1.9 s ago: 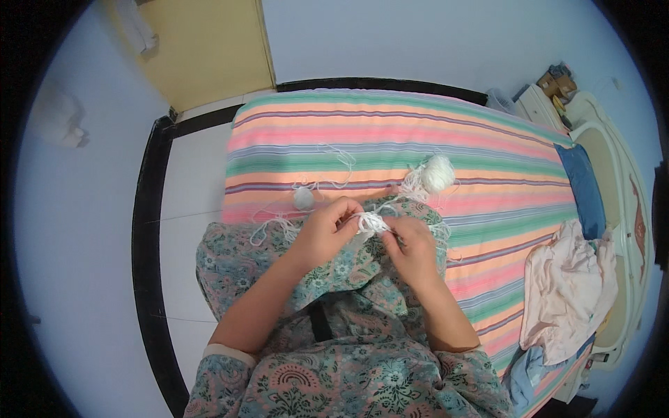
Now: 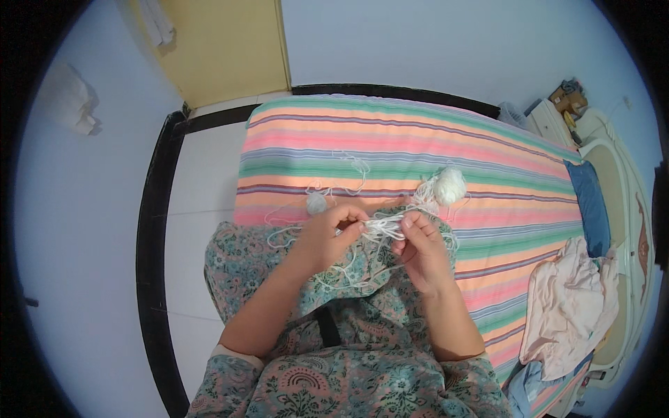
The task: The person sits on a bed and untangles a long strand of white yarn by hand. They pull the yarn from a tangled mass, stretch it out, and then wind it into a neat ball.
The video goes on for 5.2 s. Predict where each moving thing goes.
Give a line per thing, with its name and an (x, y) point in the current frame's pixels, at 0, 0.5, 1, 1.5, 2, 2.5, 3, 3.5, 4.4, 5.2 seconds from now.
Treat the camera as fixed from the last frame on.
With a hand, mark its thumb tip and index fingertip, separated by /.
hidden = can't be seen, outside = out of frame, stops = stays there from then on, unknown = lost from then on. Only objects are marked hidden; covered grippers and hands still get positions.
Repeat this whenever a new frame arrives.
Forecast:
tangled white yarn: (380, 230) (360, 226) (344, 230) (368, 239) (368, 229) (352, 240) (355, 229) (376, 238) (392, 224) (391, 297)
left hand: (362, 229)/(363, 222) (324, 200)/(333, 200) (319, 199)/(325, 195) (354, 239)/(368, 230) (330, 217)/(343, 208) (324, 210)/(346, 207) (306, 203)/(317, 192) (362, 227)/(369, 213) (263, 178)/(268, 173) (255, 293)/(265, 298)
right hand: (408, 222)/(403, 220) (442, 215)/(432, 212) (513, 220)/(509, 210) (414, 232)/(412, 213) (411, 220)/(410, 219) (365, 235)/(369, 217) (407, 204)/(401, 202) (402, 203)/(393, 204) (518, 229)/(508, 202) (557, 294)/(554, 287)

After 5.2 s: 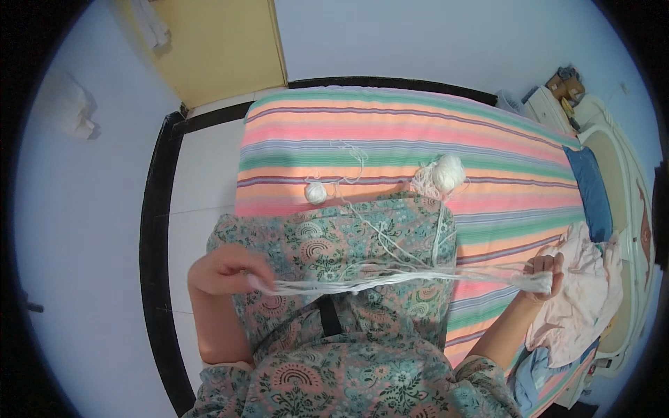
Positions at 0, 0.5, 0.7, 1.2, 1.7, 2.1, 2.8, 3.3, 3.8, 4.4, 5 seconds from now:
tangled white yarn: (392, 278) (427, 282) (425, 284) (421, 279) (412, 221) (437, 194) (384, 217) (385, 210) (371, 223) (363, 211) (297, 236)
left hand: (254, 279)/(265, 285) (399, 255)/(410, 239) (407, 258)/(411, 248) (407, 247)/(409, 240) (253, 164)/(259, 165) (210, 175)/(217, 170) (356, 191)/(364, 178) (353, 176)/(362, 173) (289, 164)/(299, 162) (219, 160)/(226, 154) (164, 165)/(170, 158)
right hand: (560, 272)/(557, 266) (502, 279)/(505, 271) (482, 269)/(489, 261) (453, 266)/(456, 263) (451, 188)/(447, 188) (477, 170)/(468, 168) (392, 169)/(380, 162) (406, 166)/(390, 158) (419, 205)/(411, 189) (474, 218)/(468, 216) (384, 220)/(380, 211)

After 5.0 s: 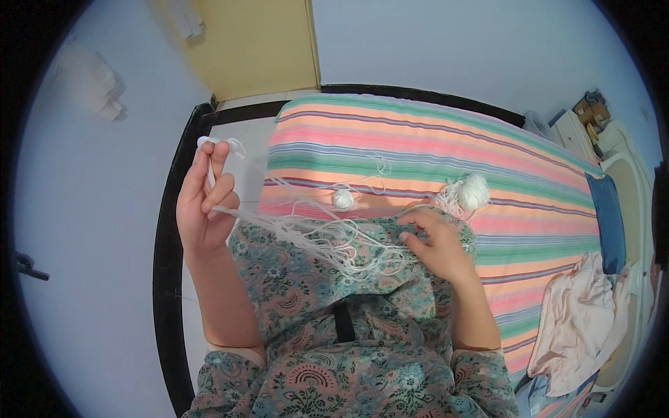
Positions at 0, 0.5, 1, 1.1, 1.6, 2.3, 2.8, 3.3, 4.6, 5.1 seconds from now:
tangled white yarn: (324, 240) (324, 237) (319, 236) (319, 235) (342, 226) (396, 199) (399, 224) (441, 246) (360, 236) (381, 233)
left hand: (197, 156)/(205, 151) (194, 159)/(204, 147) (189, 161)/(198, 153) (187, 163)/(196, 155) (221, 165)/(231, 163) (262, 160)/(266, 156) (208, 177)/(215, 164) (250, 178)/(253, 157) (267, 176)/(271, 166) (319, 202)/(318, 195)
right hand: (408, 233)/(406, 223) (409, 242)/(404, 231) (382, 244)/(381, 236) (391, 237)/(388, 235) (460, 199)/(449, 203) (551, 167)/(543, 164) (584, 194)/(574, 191) (651, 259)/(648, 249) (424, 257)/(428, 250) (421, 234)/(425, 234)

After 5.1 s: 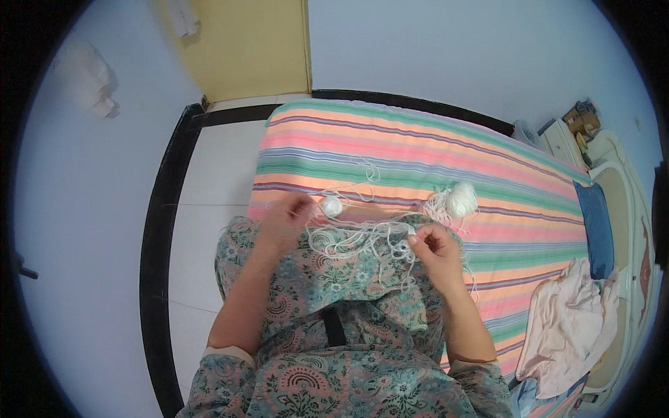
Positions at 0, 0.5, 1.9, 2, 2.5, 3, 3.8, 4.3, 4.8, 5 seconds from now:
tangled white yarn: (371, 240) (389, 253) (336, 241) (337, 241) (325, 236) (344, 230) (347, 235) (365, 241) (372, 222) (371, 230)
left hand: (310, 209)/(309, 201) (364, 239)/(370, 243) (283, 208)/(294, 203) (286, 217)/(299, 204) (278, 208)/(287, 186) (303, 193)/(311, 180) (339, 221)/(340, 208) (357, 236)/(354, 227) (298, 194)/(311, 196) (282, 189)/(290, 191)
right hand: (410, 242)/(415, 243) (407, 246)/(409, 247) (414, 259)/(411, 247) (383, 255)/(381, 230) (365, 231)/(356, 226) (403, 218)/(400, 215) (361, 236)/(357, 233) (376, 238)/(373, 238) (451, 212)/(443, 210) (465, 210)/(457, 211)

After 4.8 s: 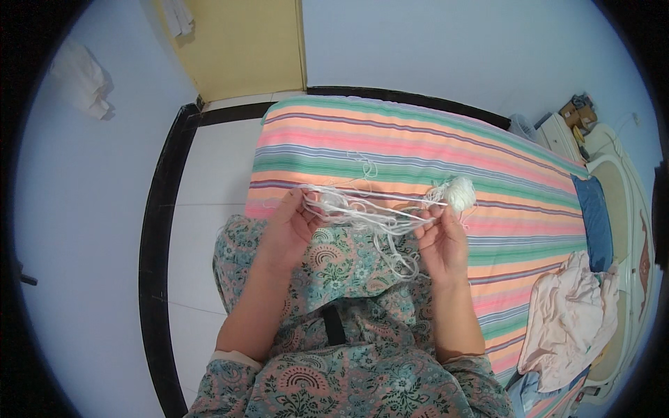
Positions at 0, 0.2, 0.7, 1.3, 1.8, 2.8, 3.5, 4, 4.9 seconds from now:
tangled white yarn: (371, 217) (370, 225) (387, 217) (385, 222) (450, 199) (415, 184) (415, 194) (383, 180) (381, 195)
left hand: (296, 190)/(308, 192) (279, 186)/(288, 187) (230, 173)/(236, 172) (296, 185)/(302, 188) (261, 175)/(268, 178) (353, 197)/(352, 168) (386, 216)/(392, 211) (250, 145)/(262, 138) (180, 137)/(186, 132)
right hand: (451, 206)/(443, 204) (465, 203)/(457, 205) (544, 214)/(541, 207) (439, 215)/(437, 208) (583, 127)/(565, 119) (454, 148)/(417, 139) (482, 149)/(440, 143) (542, 154)/(532, 132) (560, 195)/(550, 177)

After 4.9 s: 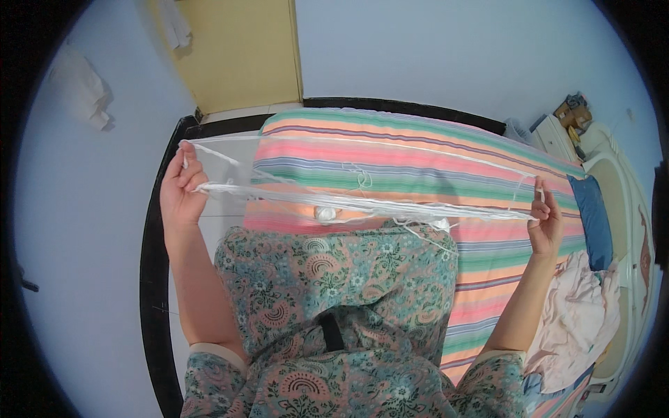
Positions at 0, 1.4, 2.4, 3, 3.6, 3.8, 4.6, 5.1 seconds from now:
tangled white yarn: (371, 205) (346, 174) (381, 166) (378, 221) (383, 246) (381, 250) (377, 244) (410, 249)
large white yarn ball: (442, 224) (447, 209) (441, 199) (437, 204) stops
left hand: (179, 152)/(185, 147) (117, 165)/(124, 150) (179, 143)/(185, 134) (194, 119)/(211, 103) (204, 136)/(222, 122) (233, 168)/(251, 159) (222, 168)/(234, 157) (225, 158)/(242, 148)
right hand: (553, 196)/(542, 179) (487, 148)/(483, 150) (553, 164)/(552, 172) (562, 280)/(558, 278) (439, 269)/(441, 252) (407, 271)/(412, 249) (505, 243)/(485, 250) (556, 235)/(542, 241)

